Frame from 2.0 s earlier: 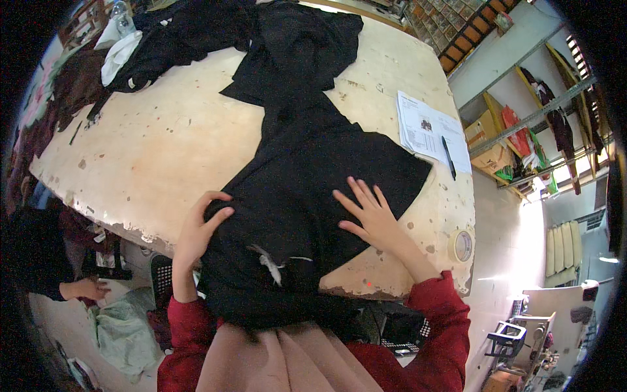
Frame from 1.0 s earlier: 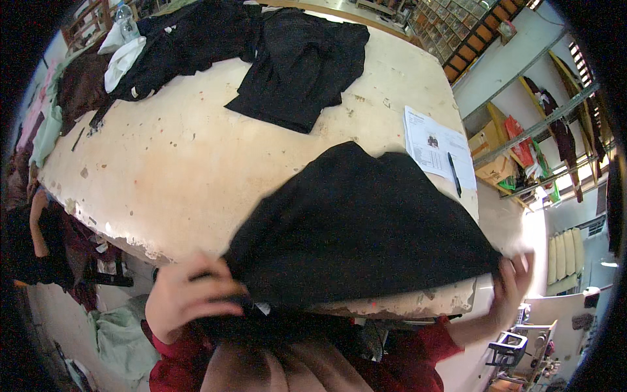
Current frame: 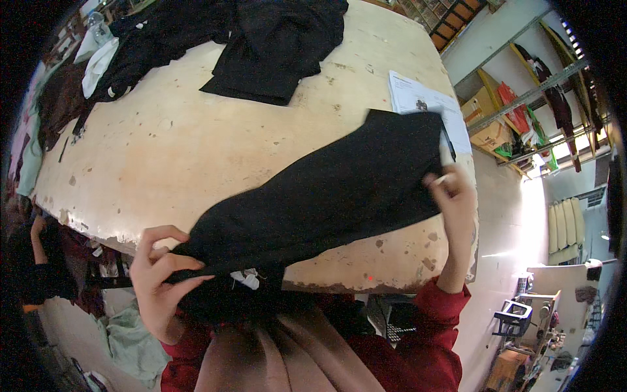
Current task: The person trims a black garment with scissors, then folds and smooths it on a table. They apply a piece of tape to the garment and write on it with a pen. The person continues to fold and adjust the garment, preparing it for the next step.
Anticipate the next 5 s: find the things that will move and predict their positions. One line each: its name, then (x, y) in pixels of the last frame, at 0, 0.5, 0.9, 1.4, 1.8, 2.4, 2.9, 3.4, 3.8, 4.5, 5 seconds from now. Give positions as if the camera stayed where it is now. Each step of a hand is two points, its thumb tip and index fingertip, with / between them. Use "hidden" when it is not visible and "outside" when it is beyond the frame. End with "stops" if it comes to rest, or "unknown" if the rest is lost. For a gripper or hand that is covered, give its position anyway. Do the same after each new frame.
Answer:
black garment with white flower embroidery: (313, 211) (312, 219) (321, 223) (299, 236) (301, 236) (285, 212) (293, 172) (272, 190) (267, 185) (269, 194) (266, 202)
left hand: (208, 281)/(193, 263) (234, 295)/(220, 279) (222, 269)/(209, 255) (225, 270)/(208, 267) (224, 269)/(213, 260) (120, 136)/(136, 90) (213, 204)/(220, 174) (121, 148)/(116, 134) (188, 189)/(185, 197) (185, 262)/(179, 271) (152, 267)/(154, 271)
right hand: (427, 180)/(436, 176) (399, 193)/(403, 203) (465, 178)/(456, 188) (462, 162)/(451, 173) (462, 163)/(451, 169) (539, 117)/(534, 117) (322, 232)/(331, 221) (370, 275)/(373, 259) (372, 172)/(384, 169) (397, 237)/(395, 243) (422, 270)/(430, 269)

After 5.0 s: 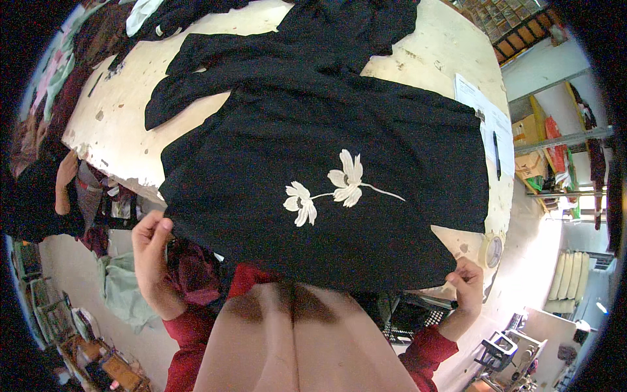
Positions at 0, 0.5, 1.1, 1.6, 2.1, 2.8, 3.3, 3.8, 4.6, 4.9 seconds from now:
black garment with white flower embroidery: (313, 171) (324, 137) (322, 129) (300, 143) (327, 149) (342, 167) (336, 172) (310, 176) (297, 177) (296, 175)
left hand: (170, 220)/(172, 224) (183, 25)/(193, 27) (200, 163)/(195, 155) (176, 158)/(175, 168) (185, 179)/(183, 191) (214, 54)/(210, 43) (204, 201)/(196, 191) (188, 219)/(199, 232) (185, 221)/(204, 244) (187, 219)/(206, 242)
right hand: (445, 276)/(452, 277) (507, 94)/(500, 81) (382, 136)/(370, 148) (477, 174)/(468, 167) (391, 183)/(399, 177) (493, 124)/(491, 115) (433, 229)/(437, 223) (434, 254)/(437, 242) (441, 248)/(440, 246) (444, 245)/(440, 255)

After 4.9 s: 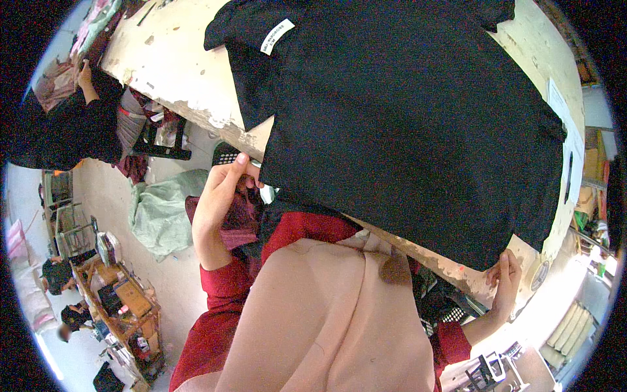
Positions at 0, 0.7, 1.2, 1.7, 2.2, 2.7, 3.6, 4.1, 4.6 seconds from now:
black garment with white flower embroidery: (392, 127) (398, 127) (399, 141) (407, 132) (399, 135) (403, 124) (411, 131) stops
roll of masking tape: (538, 276) (538, 276) (538, 276) (538, 276) (538, 276) (538, 276) (436, 233) (420, 200) (417, 187)
left hand: (242, 152)/(259, 182) (258, 190)/(268, 202) (252, 225)/(250, 223) (315, 99)/(314, 92) (256, 168)/(257, 166) (302, 71)/(294, 45) (462, 230)/(463, 232) (431, 245)/(446, 231) (421, 231)/(437, 216)
right hand: (504, 251)/(496, 261) (509, 260)/(508, 259) (459, 321)/(460, 320) (521, 204)/(521, 200) (505, 265)/(501, 267) (507, 205)/(508, 210) (504, 241)/(478, 219) (479, 223)/(486, 201) (472, 232)/(482, 218)

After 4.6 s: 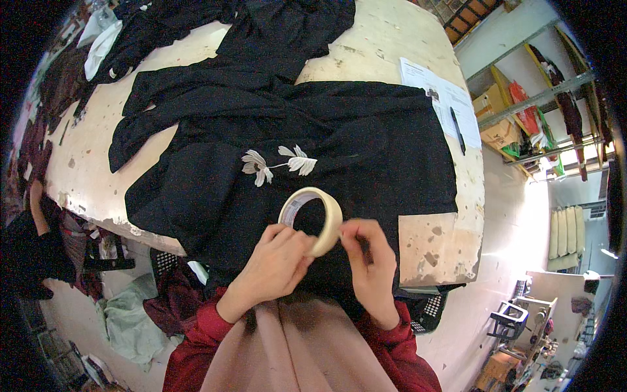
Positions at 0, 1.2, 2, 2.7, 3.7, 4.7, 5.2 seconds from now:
roll of masking tape: (311, 221) (308, 224) (302, 218) (306, 240) (461, 235) (454, 228) (454, 228)
strip of masking tape: hidden hidden (327, 255) (363, 247) (169, 247) (390, 246) (359, 238)
left hand: (307, 258)/(313, 240) (301, 254)/(310, 240) (313, 247)/(320, 226) (338, 266)/(346, 259) (162, 247)/(166, 231) (319, 273)/(333, 259) (332, 271)/(343, 257)
right hand: (346, 238)/(345, 224) (345, 234)/(354, 198) (330, 270)/(337, 264) (370, 235)/(376, 235) (448, 229)/(466, 224) (380, 242)/(393, 225) (362, 232)/(379, 218)

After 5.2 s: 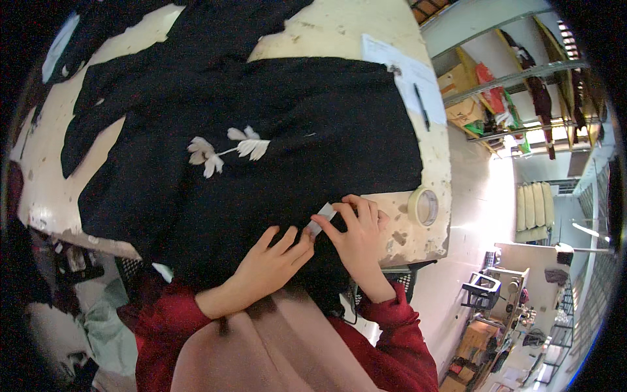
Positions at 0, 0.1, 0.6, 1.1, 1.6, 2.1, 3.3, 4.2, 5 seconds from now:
strip of masking tape: (320, 220) (315, 221) (326, 215) (321, 215) (316, 221) (308, 221) stops
black pen: (422, 107) (422, 107) (428, 107) (416, 196) (414, 222) (354, 224) (348, 220) (351, 214) (355, 214)
right hand: (323, 214)/(340, 198) (349, 176)/(364, 171) (423, 111)/(428, 114) (407, 200)/(428, 182) (447, 225)/(426, 211) (319, 211)/(321, 206) (310, 213)/(320, 224) (315, 206)/(324, 220) (317, 205)/(327, 218)

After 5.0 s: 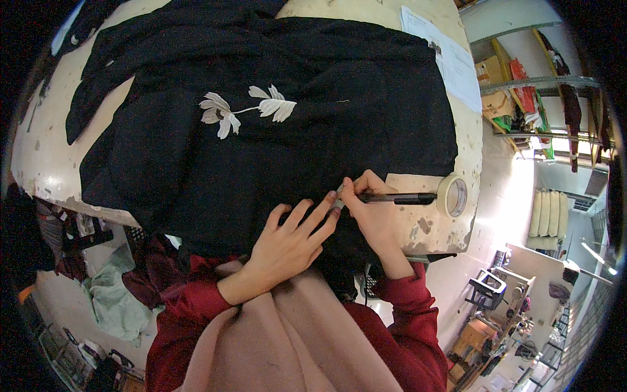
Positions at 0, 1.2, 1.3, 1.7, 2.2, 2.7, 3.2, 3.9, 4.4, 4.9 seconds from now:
right hand: (344, 181)/(353, 196) (344, 179)/(353, 194) (345, 179)/(353, 194) (347, 177)/(356, 193) (349, 175)/(357, 190) (341, 190)/(351, 205) (337, 192)/(350, 206) (340, 188)/(349, 204) (340, 187)/(351, 203) (346, 186)/(352, 200)

